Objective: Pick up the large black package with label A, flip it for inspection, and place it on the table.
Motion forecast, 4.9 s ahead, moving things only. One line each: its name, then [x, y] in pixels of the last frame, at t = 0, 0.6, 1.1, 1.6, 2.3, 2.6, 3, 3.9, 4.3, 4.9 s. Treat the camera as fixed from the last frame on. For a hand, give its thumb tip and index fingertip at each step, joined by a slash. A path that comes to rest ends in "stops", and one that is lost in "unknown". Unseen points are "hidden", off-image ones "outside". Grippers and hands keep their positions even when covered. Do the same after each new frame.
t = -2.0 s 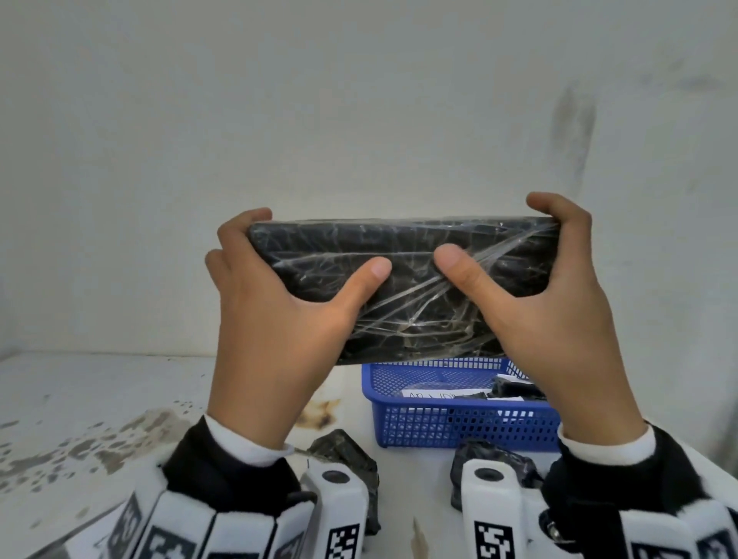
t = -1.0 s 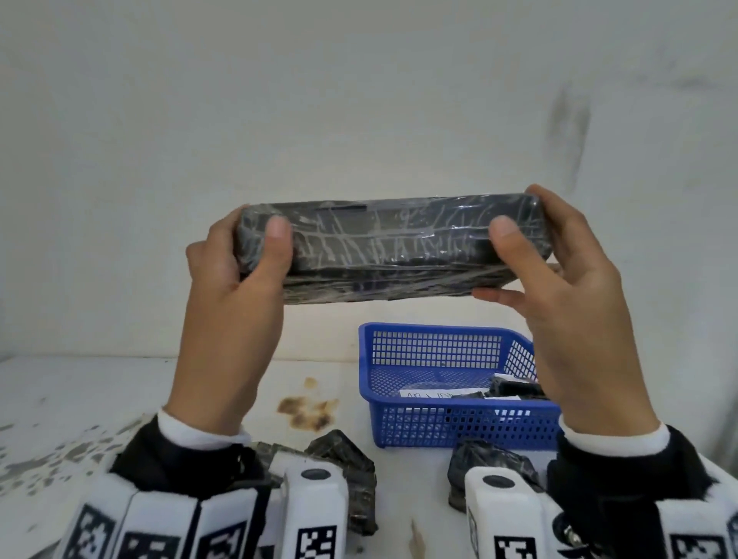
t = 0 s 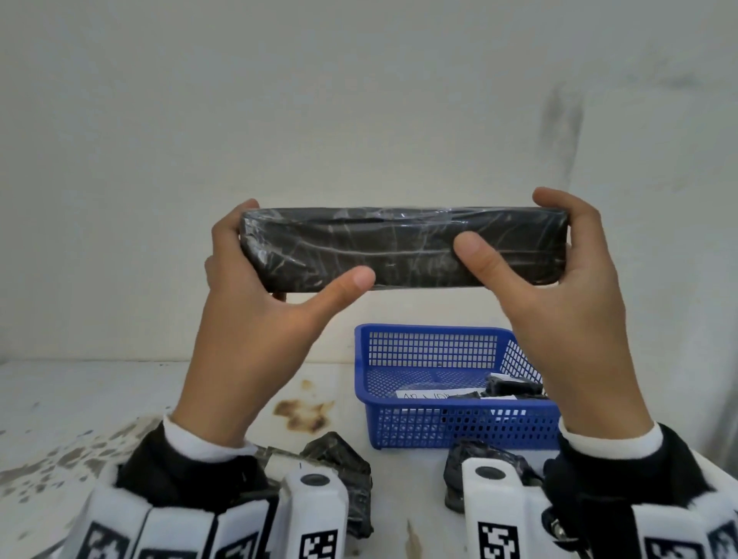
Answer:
large black package labeled A: [404, 248] [381, 256] [380, 250] [401, 231] [389, 223] [387, 230] [386, 241] [386, 260] [389, 271] [390, 278]
left hand: [380, 264]/[270, 193] [379, 277]/[260, 210] [312, 225]/[247, 207] [331, 258]/[302, 199] [325, 230]/[265, 183] [344, 263]/[257, 196] [369, 272]/[259, 225] [273, 215]/[257, 192] [227, 202]/[249, 227] [377, 274]/[268, 214]
right hand: [476, 240]/[528, 184] [398, 285]/[493, 192] [472, 230]/[521, 185] [504, 242]/[486, 242] [476, 237]/[484, 221] [452, 255]/[492, 210] [433, 271]/[499, 215] [488, 223]/[499, 198] [517, 211]/[503, 188] [463, 233]/[513, 186]

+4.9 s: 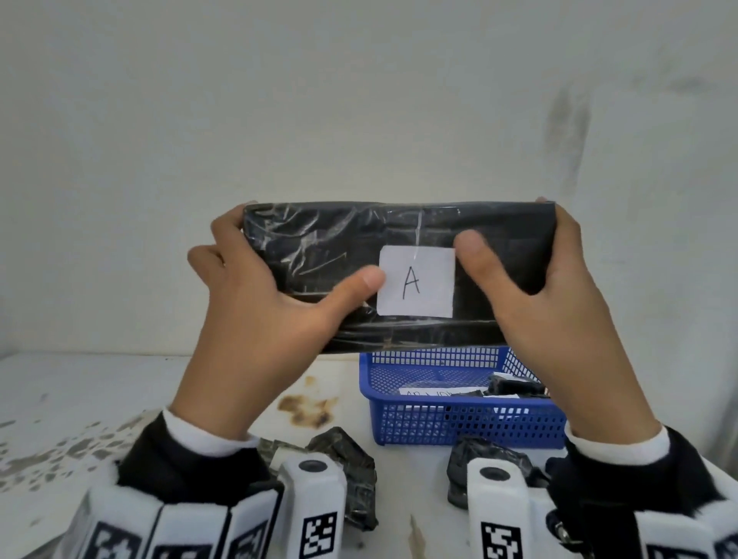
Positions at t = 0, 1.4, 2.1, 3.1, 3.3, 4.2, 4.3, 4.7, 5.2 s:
large black package labeled A: [400, 274] [422, 270] [398, 273] [410, 245] [413, 248] [407, 267] [403, 270] [405, 260] [402, 213]
left hand: [389, 270]/[281, 210] [371, 276]/[308, 159] [380, 312]/[390, 220] [394, 270]/[356, 198] [398, 268]/[356, 204] [384, 237]/[348, 223] [358, 220]/[342, 236] [368, 282]/[383, 279] [380, 286]/[354, 229]
right hand: [473, 230]/[522, 185] [525, 213]/[525, 229] [411, 287]/[419, 194] [441, 274]/[449, 202] [439, 270]/[452, 205] [443, 249]/[446, 234] [446, 243]/[439, 241] [456, 256]/[459, 243] [425, 292]/[453, 195]

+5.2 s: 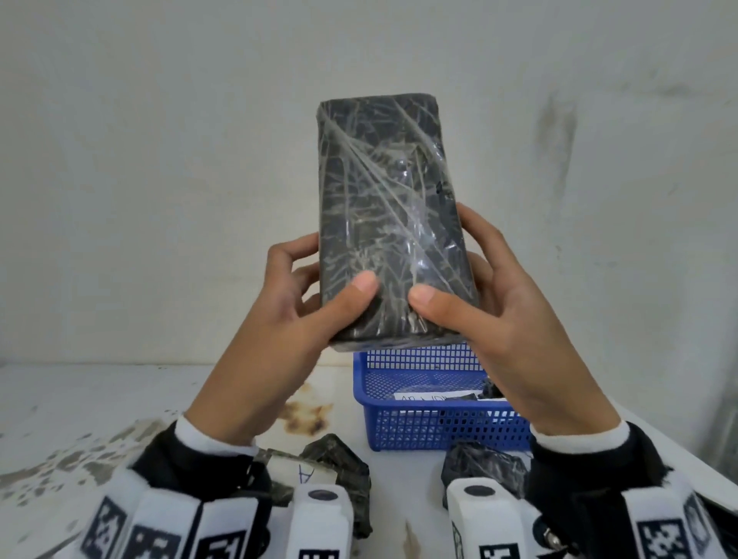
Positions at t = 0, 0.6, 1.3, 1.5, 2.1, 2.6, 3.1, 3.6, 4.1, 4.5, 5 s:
large black package labeled A: [390, 221] [377, 220] [385, 251] [389, 263] [390, 277] [385, 285] [387, 295] [390, 295] [395, 274] [388, 263] [389, 282]
left hand: [367, 294]/[343, 237] [378, 272]/[339, 205] [363, 267]/[336, 234] [372, 270]/[335, 243] [363, 260]/[334, 274] [372, 259]/[347, 222] [365, 253]/[342, 245] [381, 258]/[344, 209] [395, 270]/[364, 217] [377, 265]/[355, 224] [305, 230]/[368, 258]
right hand: [413, 299]/[440, 203] [421, 286]/[440, 228] [407, 276]/[446, 208] [391, 286]/[433, 206] [424, 256]/[447, 248] [400, 270]/[449, 223] [420, 264]/[431, 230] [416, 265]/[430, 220] [429, 248]/[432, 221] [413, 278]/[425, 216] [421, 269]/[424, 243]

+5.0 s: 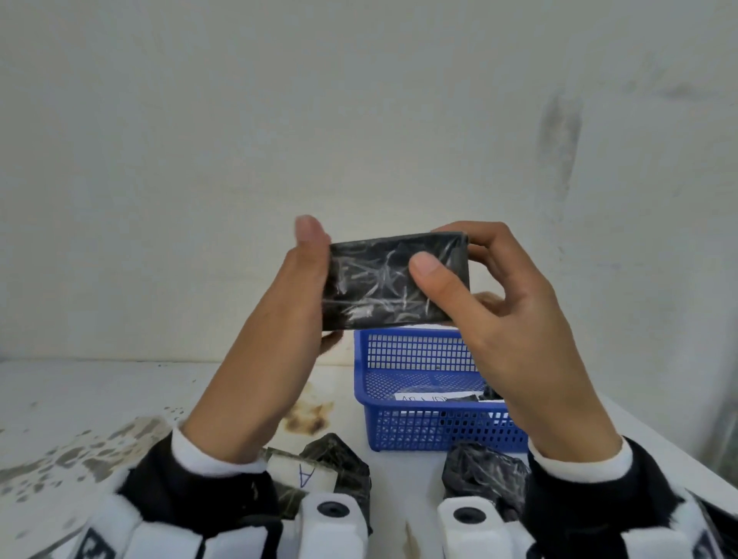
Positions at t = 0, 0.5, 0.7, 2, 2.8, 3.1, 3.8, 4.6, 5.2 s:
large black package labeled A: [394, 281] [383, 254] [393, 220] [388, 268] [384, 301] [386, 324] [387, 346] [331, 265] [364, 320]
left hand: [311, 228]/[373, 257] [337, 279]/[347, 241] [357, 276]/[355, 225] [367, 270]/[345, 205] [363, 254]/[336, 235] [366, 259]/[326, 266] [373, 268]/[329, 209] [234, 232]/[193, 259] [277, 280]/[282, 297]
right hand: [427, 268]/[430, 242] [418, 289]/[433, 211] [419, 292]/[451, 194] [418, 273]/[435, 223] [427, 271]/[418, 256] [422, 277]/[413, 266] [414, 276]/[405, 273] [414, 322]/[461, 224] [445, 309]/[486, 236]

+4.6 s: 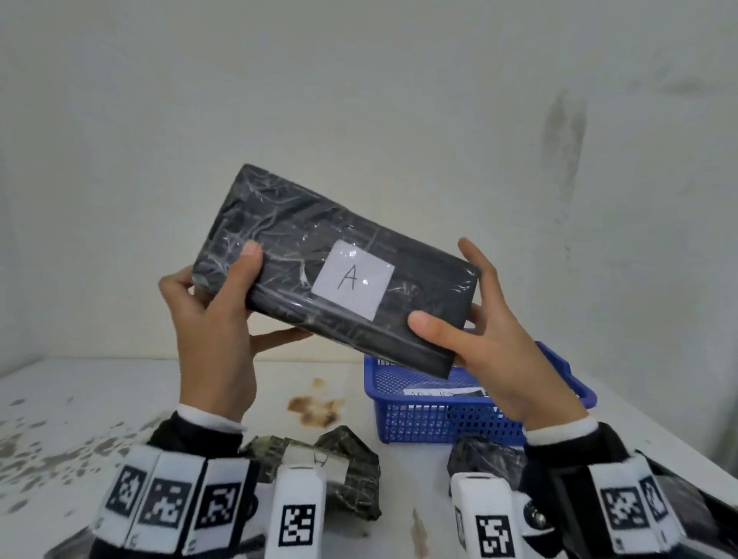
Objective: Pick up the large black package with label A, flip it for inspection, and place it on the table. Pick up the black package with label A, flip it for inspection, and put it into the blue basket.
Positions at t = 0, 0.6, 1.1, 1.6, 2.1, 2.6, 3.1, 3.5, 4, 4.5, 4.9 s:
large black package labeled A: [339, 272] [370, 322] [363, 308] [263, 315] [253, 358] [279, 362] [275, 361] [287, 365] stops
slim greenish-black package labeled A: [314, 473] [314, 473] [314, 473] [314, 473] [314, 473] [314, 473] [314, 473] [314, 473] [312, 476] [363, 331] [399, 266]
left hand: [252, 243]/[216, 268] [291, 287]/[295, 301] [316, 311]/[261, 267] [202, 309]/[206, 313] [206, 343]/[203, 353] [240, 364]/[235, 371] [237, 361]/[209, 362] [199, 355]/[197, 372] [185, 377]/[186, 387] [293, 324]/[302, 322] [335, 258]/[321, 244]
right hand: [415, 323]/[459, 231] [443, 311]/[483, 241] [432, 285]/[464, 278] [327, 311]/[339, 305] [305, 358]/[314, 358] [332, 356]/[330, 359] [326, 361]/[329, 361] [309, 374]/[319, 379] [330, 481]/[340, 463] [396, 322]/[392, 298] [454, 261]/[459, 211]

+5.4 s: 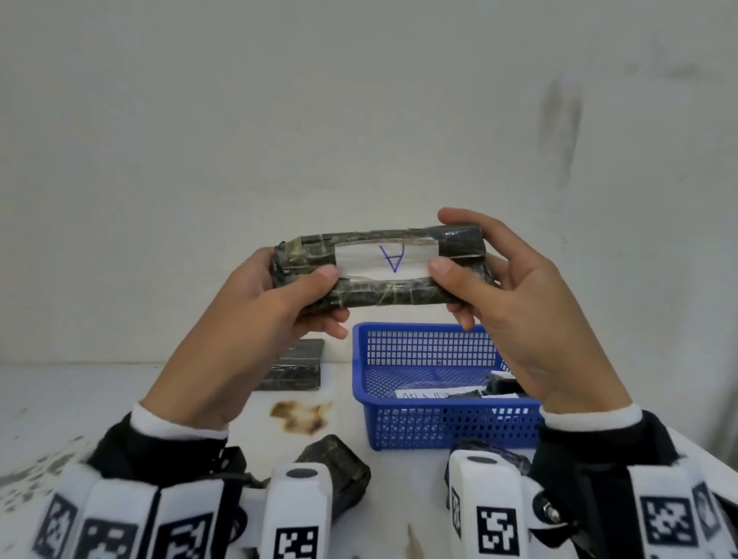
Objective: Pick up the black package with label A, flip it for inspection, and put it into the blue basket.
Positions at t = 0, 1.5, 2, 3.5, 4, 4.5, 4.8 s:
slim greenish-black package labeled A: [381, 266] [370, 267] [390, 274] [383, 251] [381, 256] [373, 247] [381, 249]
left hand: [336, 266]/[334, 264] [336, 229]/[309, 252] [337, 220]/[323, 257] [337, 228]/[325, 248] [368, 245]/[319, 236] [337, 249]/[302, 204] [321, 245]/[320, 221]
right hand: [434, 262]/[437, 214] [436, 231]/[428, 246] [402, 256]/[436, 244] [441, 247]/[446, 200] [411, 252]/[437, 195] [441, 239]/[459, 179] [456, 238]/[455, 190]

